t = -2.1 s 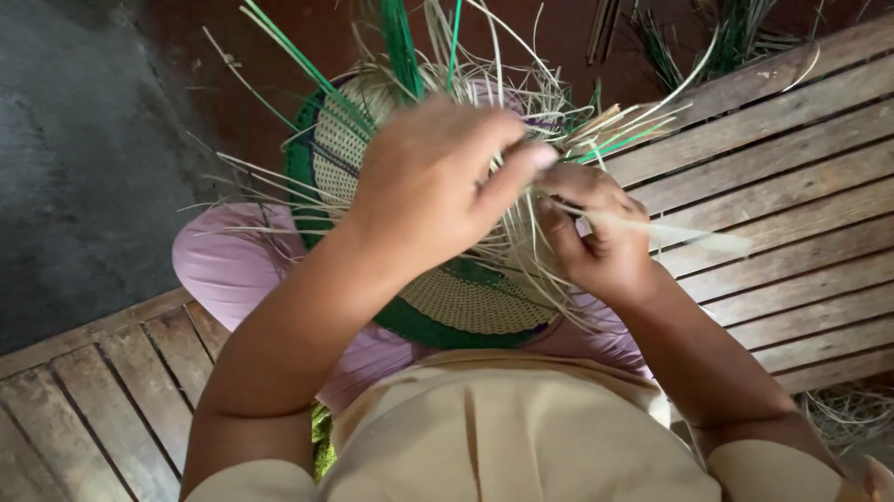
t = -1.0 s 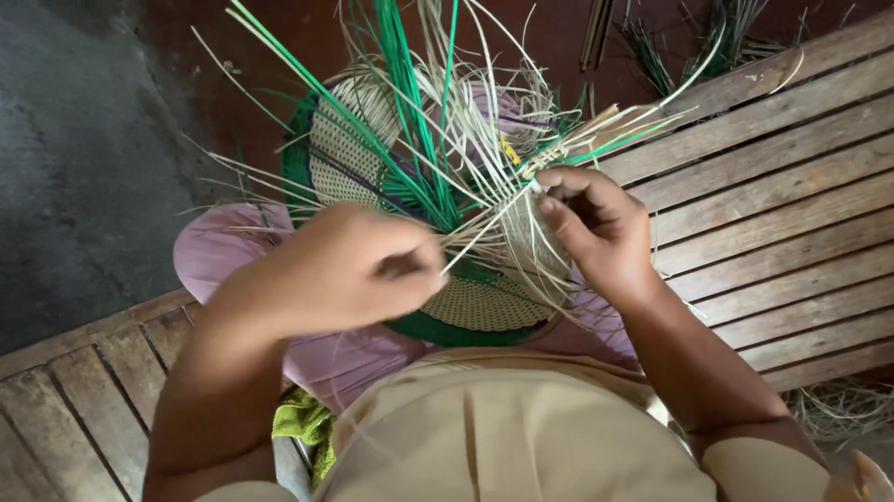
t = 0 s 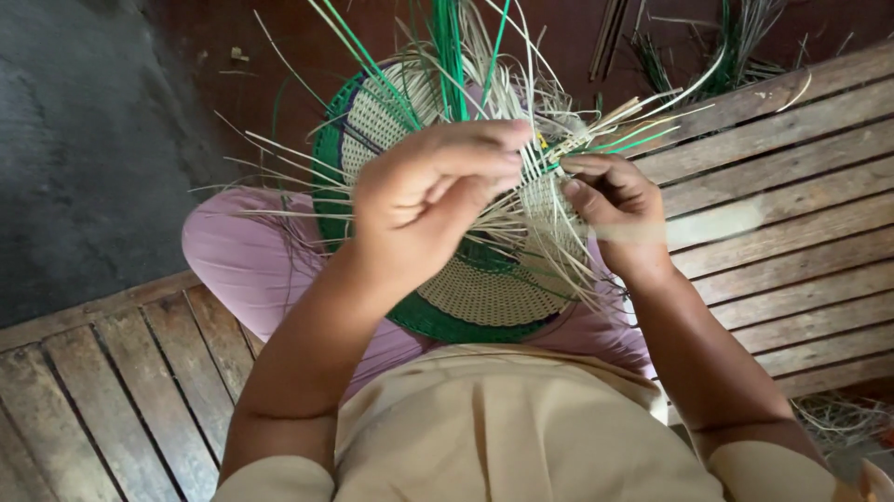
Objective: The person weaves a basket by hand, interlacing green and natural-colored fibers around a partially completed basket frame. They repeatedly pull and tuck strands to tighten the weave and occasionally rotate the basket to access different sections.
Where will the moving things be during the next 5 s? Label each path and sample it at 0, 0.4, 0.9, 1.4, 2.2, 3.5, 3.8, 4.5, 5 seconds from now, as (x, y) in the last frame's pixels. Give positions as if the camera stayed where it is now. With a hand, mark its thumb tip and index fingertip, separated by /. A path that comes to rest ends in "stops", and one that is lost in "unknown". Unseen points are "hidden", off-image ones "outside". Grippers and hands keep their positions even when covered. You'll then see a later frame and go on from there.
long natural fiber strand: (684, 226) (655, 210) (646, 236) (564, 308) (678, 283) (506, 301) (488, 308) (462, 300) (470, 292)
left hand: (505, 178)/(508, 165) (514, 204)/(516, 192) (502, 249)/(518, 232) (524, 198)/(540, 176) (529, 164)/(530, 162) (526, 151)/(525, 166) (530, 152)/(531, 171) (519, 175)/(530, 171) (528, 164)/(540, 160)
right hand: (570, 185)/(569, 165) (567, 188)/(568, 169) (563, 188)/(567, 170) (561, 187)/(564, 165) (556, 184)/(559, 164) (553, 186)/(552, 160) (549, 187)/(550, 161) (561, 181)/(558, 160) (561, 185)/(556, 165)

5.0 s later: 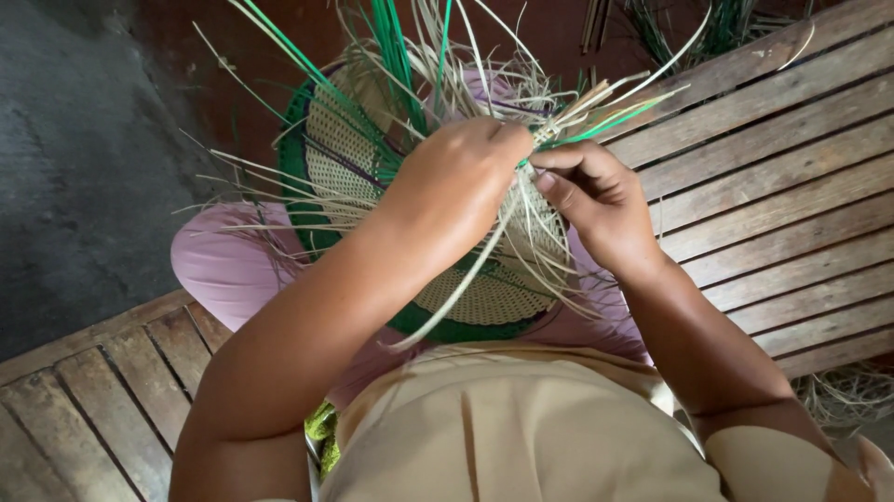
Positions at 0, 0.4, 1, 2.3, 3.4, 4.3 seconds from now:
long natural fiber strand: (454, 297) (450, 309) (485, 327) (666, 245) (644, 122) (628, 88)
left hand: (503, 162)/(514, 157) (515, 183)/(518, 138) (518, 195)/(521, 148) (529, 195)/(526, 158) (527, 190)/(526, 165) (530, 190)/(529, 165)
right hand: (541, 180)/(535, 160) (545, 183)/(538, 167) (536, 183)/(528, 188) (812, 39)/(817, 50) (628, 106)/(616, 121) (575, 158)/(568, 155)

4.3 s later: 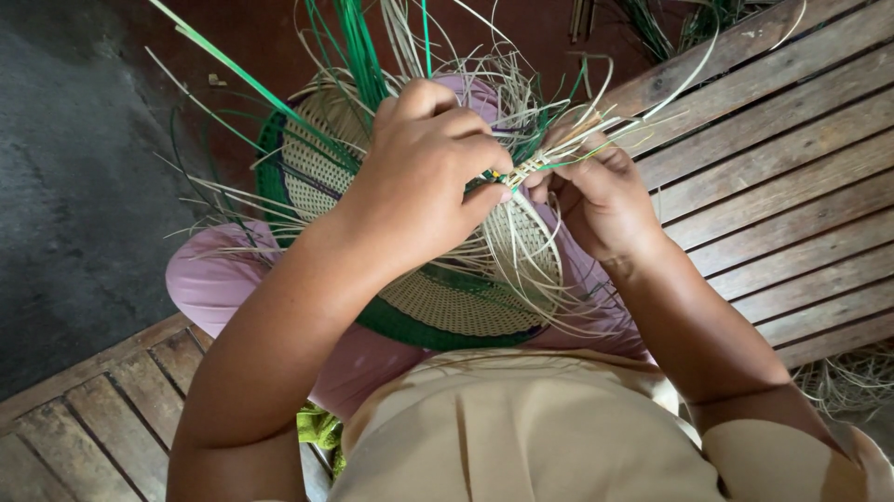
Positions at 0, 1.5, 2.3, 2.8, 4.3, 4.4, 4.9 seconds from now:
green and natural woven basket: (412, 216) (410, 226) (397, 239) (394, 237) (386, 230) (384, 230) (376, 237)
long natural fiber strand: (601, 84) (691, 180) (619, 251) (562, 292) (430, 327) (448, 326) (583, 373)
left hand: (507, 196)/(504, 171) (504, 198)/(494, 182) (477, 206)/(445, 250) (480, 211)/(472, 225) (416, 346)/(428, 335) (435, 351)/(445, 338) (479, 204)/(476, 192)
right hand: (552, 159)/(546, 156) (528, 213)/(526, 204) (498, 229)/(493, 218) (537, 214)/(507, 203) (503, 219)/(501, 199) (510, 211)/(505, 189) (516, 216)/(513, 198)

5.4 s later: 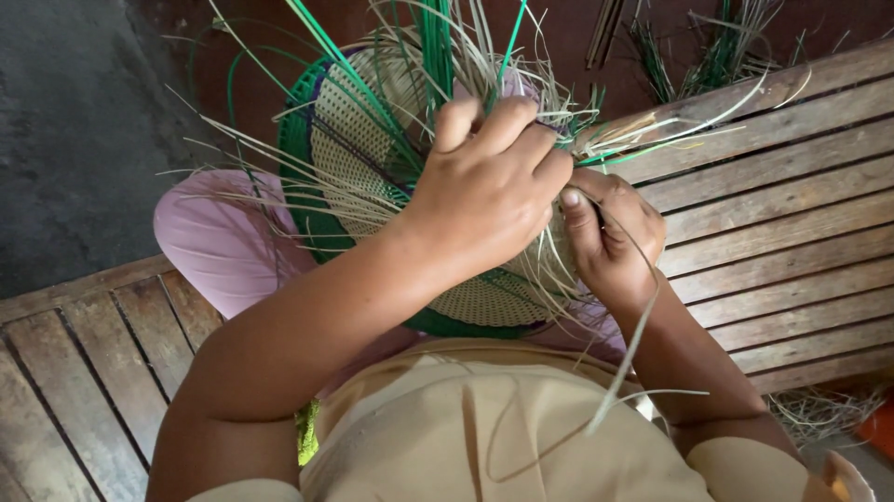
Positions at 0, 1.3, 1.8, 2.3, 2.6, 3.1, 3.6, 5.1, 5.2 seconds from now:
long natural fiber strand: (636, 335) (484, 293) (467, 309) (434, 305) (435, 304) (481, 252) hidden hidden hidden
left hand: (544, 168)/(540, 178) (509, 130)/(522, 118) (534, 253)/(510, 264) (502, 247)/(481, 258) (495, 239)/(474, 253) (485, 258)/(468, 268) (456, 262)/(447, 230) (513, 158)/(530, 132) (492, 147)/(495, 117)
right hand: (575, 196)/(570, 180) (560, 196)/(557, 180) (566, 188)/(560, 182) (569, 200)/(566, 178) (571, 198)/(579, 184) (564, 186)/(572, 189) (565, 185)/(577, 187) (559, 211)/(563, 185) (560, 213)/(564, 184)

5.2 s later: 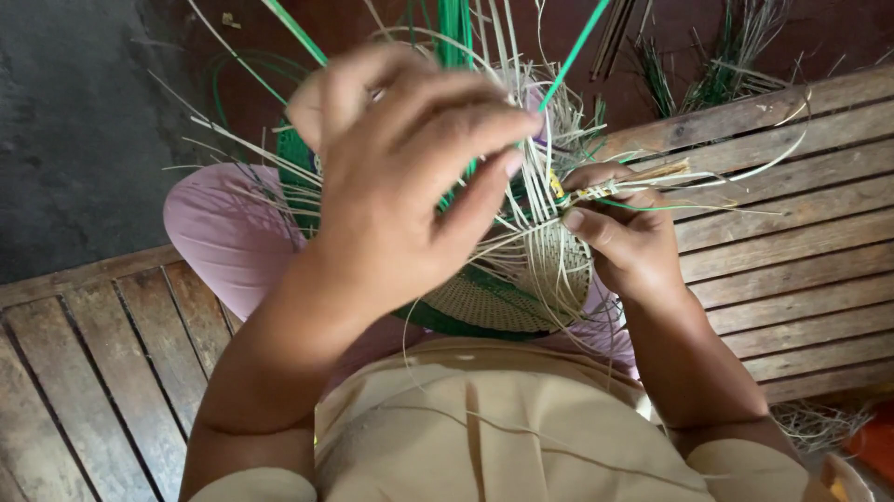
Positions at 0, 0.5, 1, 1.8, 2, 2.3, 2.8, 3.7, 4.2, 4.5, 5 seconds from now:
green and natural woven basket: (440, 198) (439, 196) (435, 193) (436, 197) (435, 197) (433, 197) (435, 196) (435, 196) (466, 183) (520, 157) (521, 155)
left hand: (518, 147)/(524, 118) (527, 242)/(523, 227) (505, 226)/(533, 224) (511, 234)/(535, 227) (515, 236)/(534, 233) (515, 237)/(537, 232) (517, 237)/(535, 232) (517, 236)/(529, 235) (378, 266)/(383, 256) (342, 245)/(349, 242) (369, 201)/(361, 203)
right hand: (569, 217)/(574, 189) (572, 217)/(578, 189) (574, 232)/(567, 176) (576, 227)/(589, 201) (574, 220)/(587, 202) (586, 200)/(567, 179) (583, 190)/(581, 179) (567, 210)/(563, 187) (590, 170)/(597, 145) (657, 150)/(661, 134) (666, 161)/(695, 196)

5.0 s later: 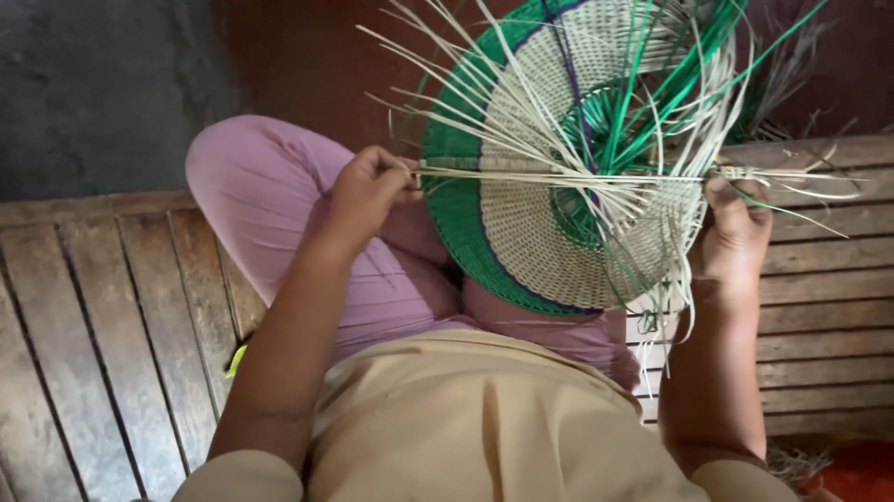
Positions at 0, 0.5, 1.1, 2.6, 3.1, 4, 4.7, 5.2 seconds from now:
green and natural woven basket: (573, 153) (548, 133) (562, 119) (628, 229) (624, 243) stops
left hand: (409, 175)/(401, 176) (371, 125)/(367, 123) (368, 95)/(373, 91) (546, 108)/(546, 101) (473, 103)/(494, 70) (558, 99)/(558, 81) (548, 118)/(533, 85) (552, 137)/(556, 95)
right hand: (713, 182)/(735, 220) (698, 191)/(701, 171) (723, 295)/(726, 268) (604, 115)/(598, 105) (616, 169)/(612, 154) (615, 184)/(617, 168) (602, 182)/(602, 166) (592, 188)/(596, 174)

